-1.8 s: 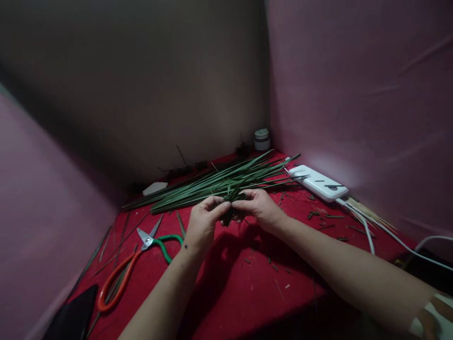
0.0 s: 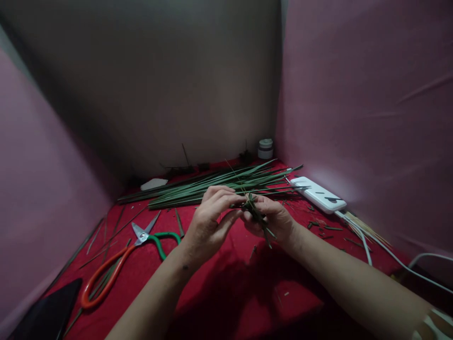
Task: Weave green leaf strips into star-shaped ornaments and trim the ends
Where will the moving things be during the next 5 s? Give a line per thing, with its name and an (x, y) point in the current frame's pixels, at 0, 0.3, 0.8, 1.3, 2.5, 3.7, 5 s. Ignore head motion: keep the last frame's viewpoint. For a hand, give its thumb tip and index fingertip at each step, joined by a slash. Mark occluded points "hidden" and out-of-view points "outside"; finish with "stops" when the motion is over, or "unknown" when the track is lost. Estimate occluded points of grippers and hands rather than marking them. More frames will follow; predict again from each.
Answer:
woven green leaf ornament: (252, 210) (254, 213) (249, 218) (248, 219) (240, 197) (235, 193) (229, 185)
left hand: (241, 212)/(251, 201) (237, 208)/(241, 211) (232, 205)/(236, 209) (231, 205)/(235, 211) (239, 206)/(234, 201) (235, 204)/(234, 204) (208, 193)/(210, 193)
right hand: (255, 208)/(246, 204) (256, 210)/(247, 203) (251, 215)/(244, 206) (250, 215)/(242, 206) (252, 191)/(247, 191) (242, 200)/(236, 204) (245, 191)/(241, 189)

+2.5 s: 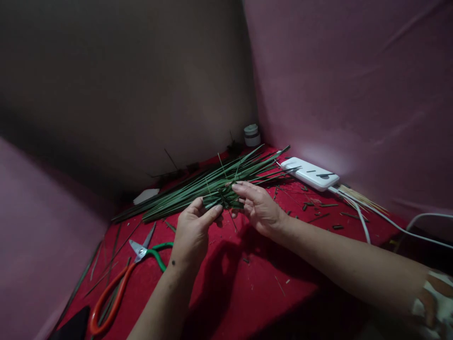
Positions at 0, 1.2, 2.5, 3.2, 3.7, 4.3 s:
woven green leaf ornament: (224, 196) (218, 193) (211, 186) (226, 198) (233, 211) (224, 223)
left hand: (224, 205)/(219, 201) (219, 205)/(219, 204) (192, 198)/(194, 197) (215, 202)/(211, 196) (220, 208)/(219, 208) (219, 205)/(220, 215)
right hand: (234, 188)/(230, 188) (226, 199)/(222, 204) (228, 189)/(226, 186) (230, 199)/(227, 203) (229, 204)/(228, 205) (218, 222)/(219, 221)

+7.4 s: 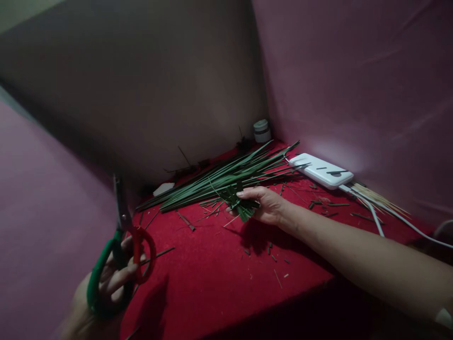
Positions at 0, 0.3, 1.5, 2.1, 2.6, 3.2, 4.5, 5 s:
scissors with orange and green handles: hidden (112, 214) (200, 228) (203, 231) stops
right hand: (239, 196)/(236, 194) (237, 203)/(237, 200) (243, 199)/(240, 195) (243, 199)/(244, 194) (243, 199)/(244, 194) (244, 199)/(244, 195) (243, 200)/(246, 194) (244, 201)/(247, 197)

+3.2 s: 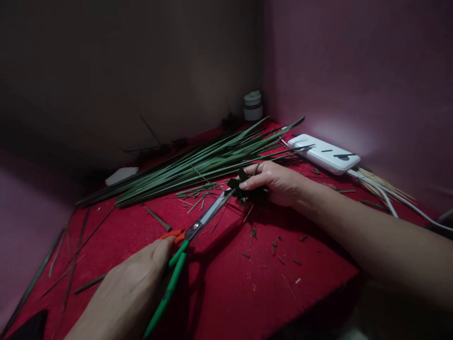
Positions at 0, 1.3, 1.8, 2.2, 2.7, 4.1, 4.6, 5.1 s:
woven green leaf ornament: (246, 189) (246, 189) (246, 190) (247, 192) (246, 193) (249, 195) (249, 195) (247, 198)
left hand: (176, 267)/(181, 257) (175, 261)/(184, 263) (172, 266)/(183, 257) (163, 273)/(179, 259) (155, 279)/(176, 261) unknown

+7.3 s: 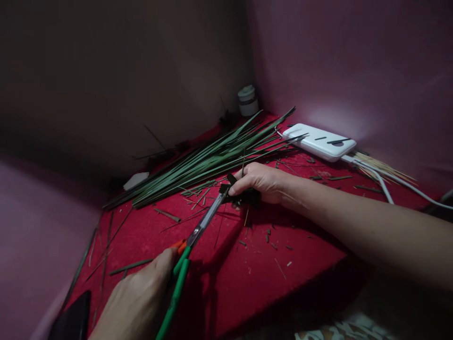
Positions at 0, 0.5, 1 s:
woven green leaf ornament: (238, 192) (237, 191) (226, 175)
right hand: (232, 196)/(238, 189) (231, 195)/(236, 189) (233, 158)/(228, 164)

